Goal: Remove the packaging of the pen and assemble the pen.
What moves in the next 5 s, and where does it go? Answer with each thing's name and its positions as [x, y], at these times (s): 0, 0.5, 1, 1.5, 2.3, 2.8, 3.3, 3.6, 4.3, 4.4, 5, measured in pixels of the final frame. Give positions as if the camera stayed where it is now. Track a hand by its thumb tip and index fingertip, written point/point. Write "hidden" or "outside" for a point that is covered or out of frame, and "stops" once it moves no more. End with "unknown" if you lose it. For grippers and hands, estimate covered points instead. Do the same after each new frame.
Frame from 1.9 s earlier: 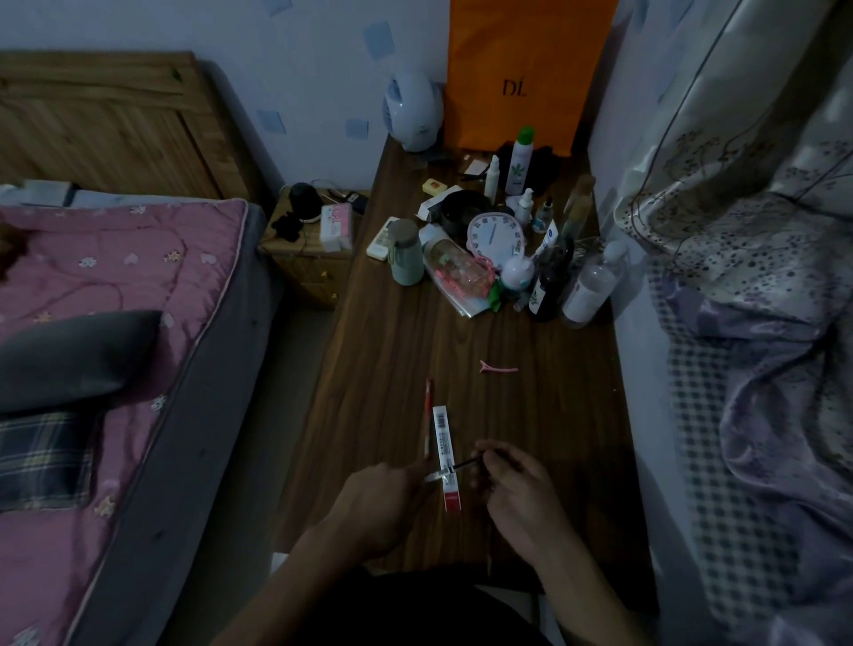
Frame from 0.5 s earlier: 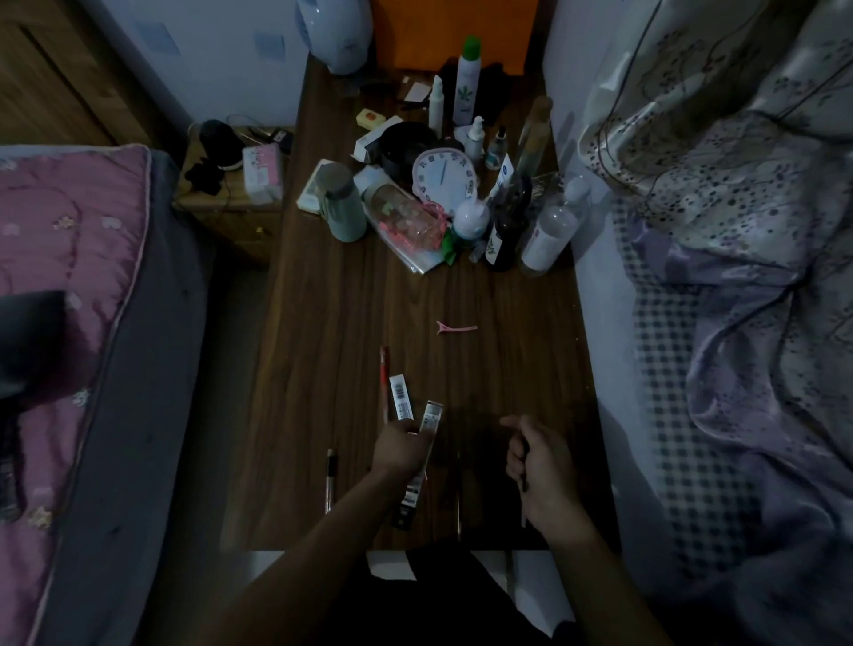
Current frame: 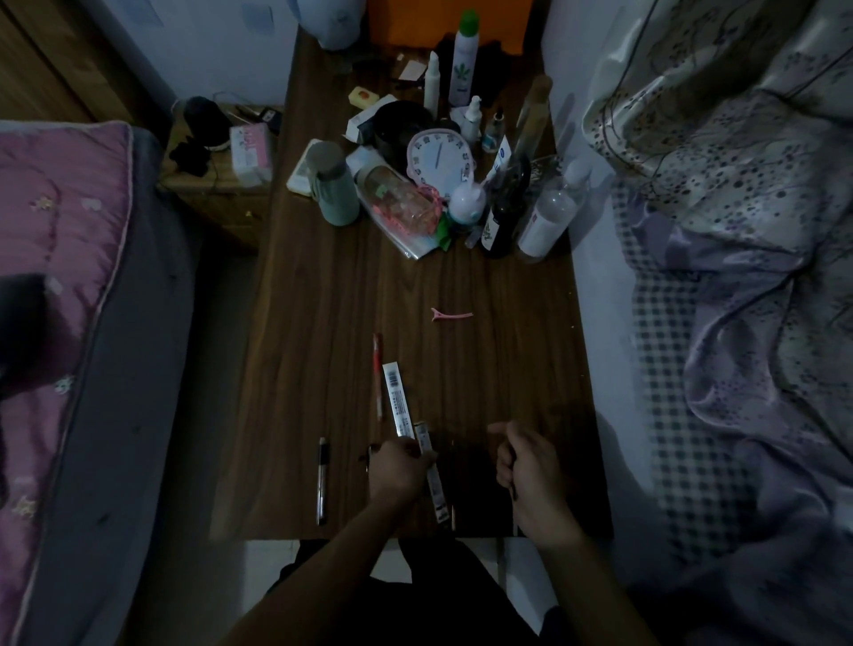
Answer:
new black ink refill: [513, 486] [501, 495] [440, 448] [403, 459] [326, 484] hidden hidden hidden [361, 486] [361, 486] [350, 474]
left hand: [432, 455]/[426, 457] [437, 450]/[417, 458] [432, 464]/[433, 477] [391, 468]/[403, 465] [323, 491]/[314, 532] [283, 465]/[282, 504] [292, 461]/[302, 494] [318, 467]/[321, 505] [363, 486]/[374, 520] [362, 488]/[372, 522] [345, 496]/[360, 517]
right hand: [509, 425]/[485, 431] [495, 433]/[473, 437] [452, 416]/[437, 419] [405, 435]/[402, 462] [385, 445]/[379, 484] [386, 475]/[382, 460] [441, 487]/[444, 485] [480, 480]/[482, 470] [481, 483]/[480, 477] [480, 486]/[480, 475] [487, 499]/[484, 487]

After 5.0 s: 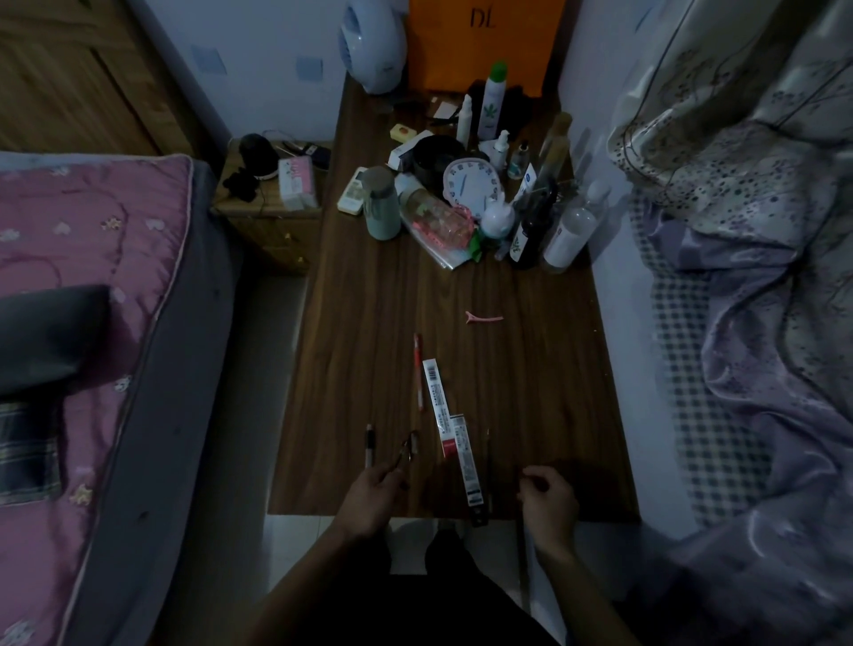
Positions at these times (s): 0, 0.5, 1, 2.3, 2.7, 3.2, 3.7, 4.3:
new black ink refill: [401, 450] [403, 457] [439, 442] [477, 354] [473, 357] [468, 359] [468, 365] [467, 372]
clear pen barrel with black grip: [369, 450] [369, 450] [368, 445] [399, 434] [402, 438] [402, 434] [405, 437] [411, 441]
left hand: [397, 469]/[410, 489] [400, 465]/[413, 480] [373, 462]/[376, 472] [397, 436]/[408, 445] [401, 439]/[422, 445] [395, 439]/[413, 451] [397, 441]/[415, 463] [403, 443]/[422, 476]
right hand: [522, 482]/[519, 470] [410, 446]/[403, 447] [463, 410]/[452, 409] [491, 333]/[468, 341] [494, 327]/[465, 339] [488, 325]/[456, 341] [497, 325]/[468, 339] [496, 322]/[464, 339]

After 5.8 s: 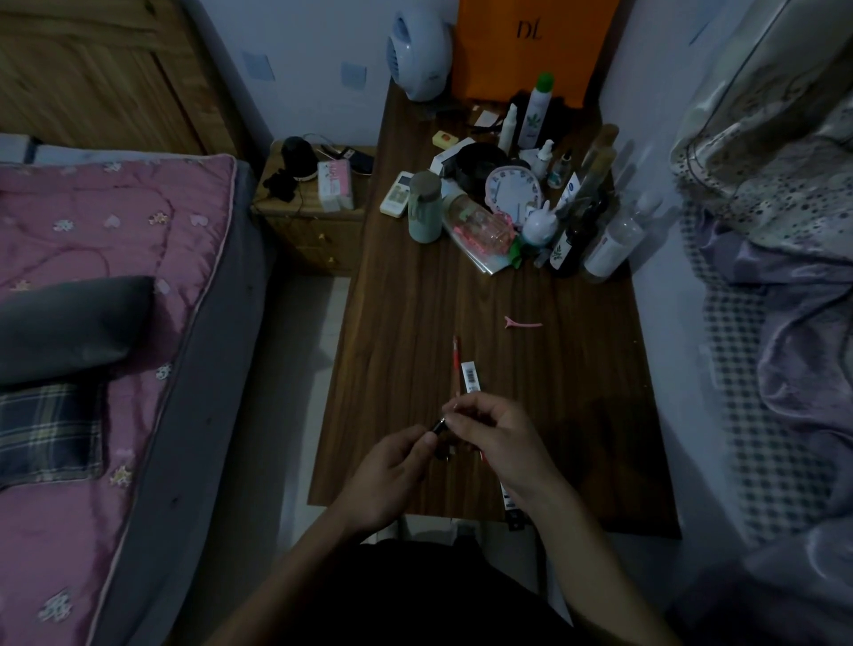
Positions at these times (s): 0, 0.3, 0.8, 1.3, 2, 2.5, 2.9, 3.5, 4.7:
new black ink refill: [441, 424] [425, 419] hidden hidden hidden hidden hidden hidden hidden
clear pen barrel with black grip: [432, 432] [415, 432] [398, 449] [391, 457] [397, 463] [392, 460] [410, 442] [433, 438] [438, 435]
small metal pen tip cone: hidden [447, 457] hidden hidden hidden hidden [440, 424] [457, 418] [451, 425]
left hand: [434, 432]/[453, 455] [412, 438]/[422, 462] [399, 452]/[403, 476] [390, 457]/[396, 480] [401, 464]/[408, 485] [396, 460]/[407, 477] [410, 446]/[418, 458] [432, 443]/[431, 464] [438, 438]/[445, 464]
right hand: [448, 413]/[440, 407] [464, 429]/[460, 428] [441, 453]/[453, 461] [444, 455]/[453, 463] [445, 460]/[445, 452] [436, 446]/[435, 447] [443, 422]/[439, 414] [459, 419]/[457, 412] [455, 426]/[444, 413]

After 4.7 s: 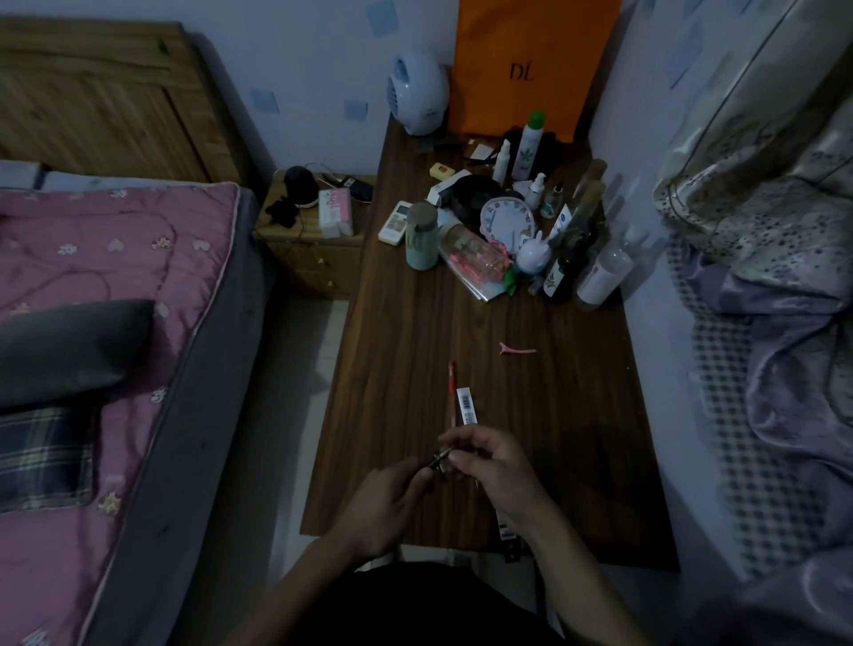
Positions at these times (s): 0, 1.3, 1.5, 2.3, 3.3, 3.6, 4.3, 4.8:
clear pen barrel with black grip: [432, 464] [425, 471] [423, 469] [395, 461] [412, 457] [423, 461] [434, 467] [427, 469]
pen cap with black clip: [443, 472] hidden hidden [437, 457] hidden hidden [452, 456] [441, 461]
small metal pen tip cone: [444, 454] [435, 464] [434, 461] [406, 450] [422, 446] [435, 449] hidden hidden
left hand: [432, 466]/[438, 493] [428, 473]/[436, 492] [421, 474]/[424, 494] [396, 462]/[400, 479] [413, 460]/[414, 484] [423, 464]/[426, 487] [434, 467]/[430, 490] [431, 465]/[426, 482]
right hand: [449, 454]/[438, 442] [434, 453]/[430, 451] [434, 452]/[430, 451] [430, 461]/[443, 448] [477, 421]/[466, 449] [467, 410]/[452, 430] [467, 404]/[449, 438] [446, 425]/[441, 461]

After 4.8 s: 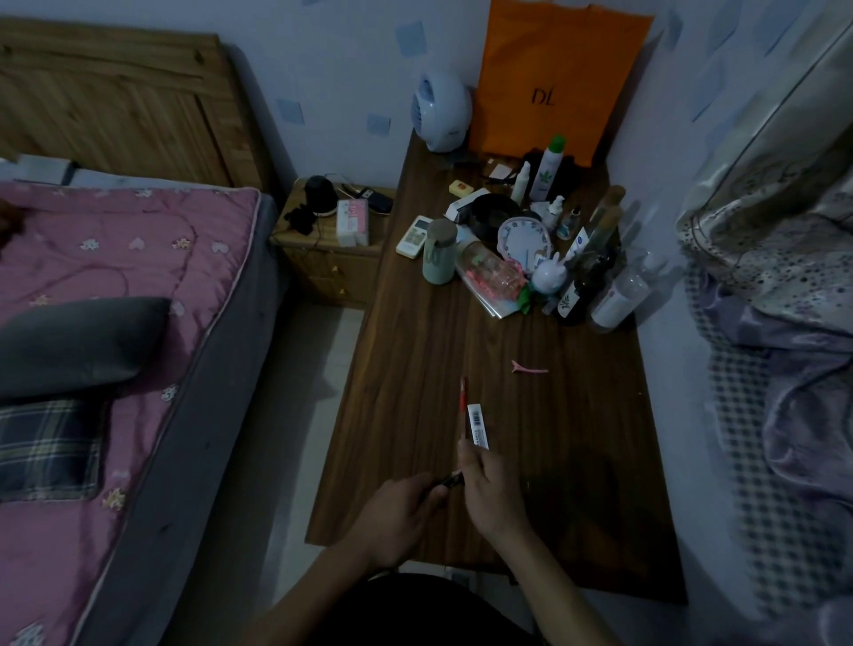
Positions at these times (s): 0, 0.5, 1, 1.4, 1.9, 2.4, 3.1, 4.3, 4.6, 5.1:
black-ended refill wrapper: [518, 494] [518, 494] [518, 494] [518, 494] [518, 494] [518, 494] [518, 494] [539, 480] [532, 517] [512, 528]
clear pen barrel with black grip: [440, 485] [431, 492] [432, 505] [430, 495] [408, 489] [416, 485] [422, 477] [419, 501] stops
pen cap with black clip: [454, 478] [447, 487] [446, 500] [442, 485] [421, 476] stops
left hand: [444, 481]/[437, 498] [441, 488]/[438, 522] [439, 500]/[436, 533] [426, 495]/[432, 518] [412, 493]/[414, 510] [420, 491]/[413, 492] [444, 491]/[439, 487] [535, 507]/[526, 508] [536, 495]/[535, 502] [501, 509]/[506, 515]
right hand: [460, 441]/[453, 477] [450, 449]/[443, 484] [444, 463]/[444, 500] [465, 479]/[463, 501] [529, 547]/[530, 559] [567, 546]/[568, 550] [559, 533]/[559, 532] [556, 526]/[560, 520] [555, 523]/[558, 518] [556, 527]/[554, 511]

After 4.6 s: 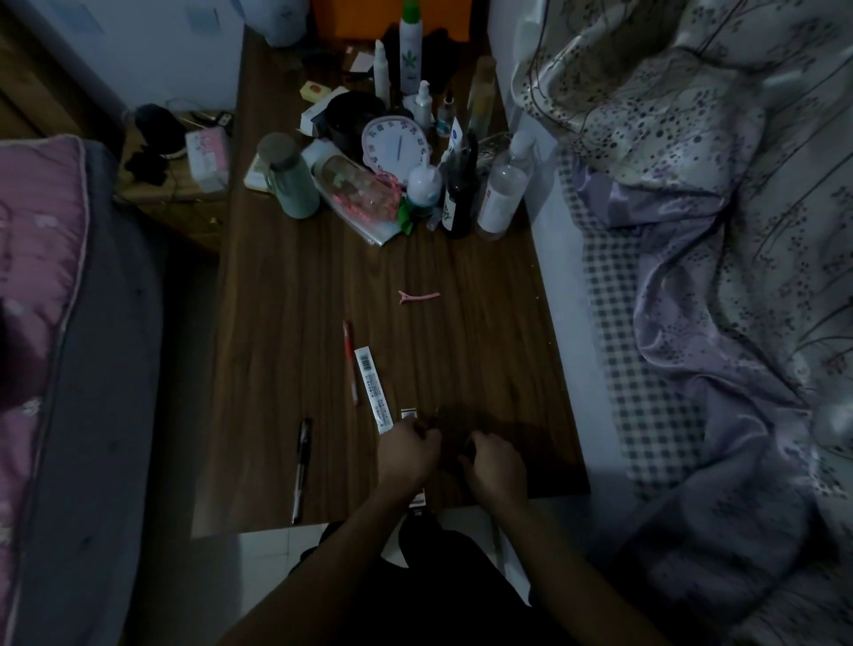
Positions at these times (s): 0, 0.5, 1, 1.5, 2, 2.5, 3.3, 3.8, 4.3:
used thin pen refill: hidden hidden hidden [410, 420] [384, 441] [378, 446] [389, 442] [385, 445] [402, 436]
left hand: [431, 430]/[431, 437] [393, 455]/[399, 460] [366, 468]/[373, 477] [381, 451]/[386, 459] [369, 456]/[378, 467] [366, 455]/[376, 470] [376, 456]/[387, 475] [370, 452]/[380, 473] [382, 449]/[394, 472]
right hand: [459, 450]/[464, 443] [460, 454]/[458, 439] [462, 450]/[455, 445] [411, 419]/[404, 409] [405, 419]/[391, 417] [397, 423]/[382, 422] [408, 415]/[400, 409] [400, 424]/[395, 420] [401, 426]/[388, 426]

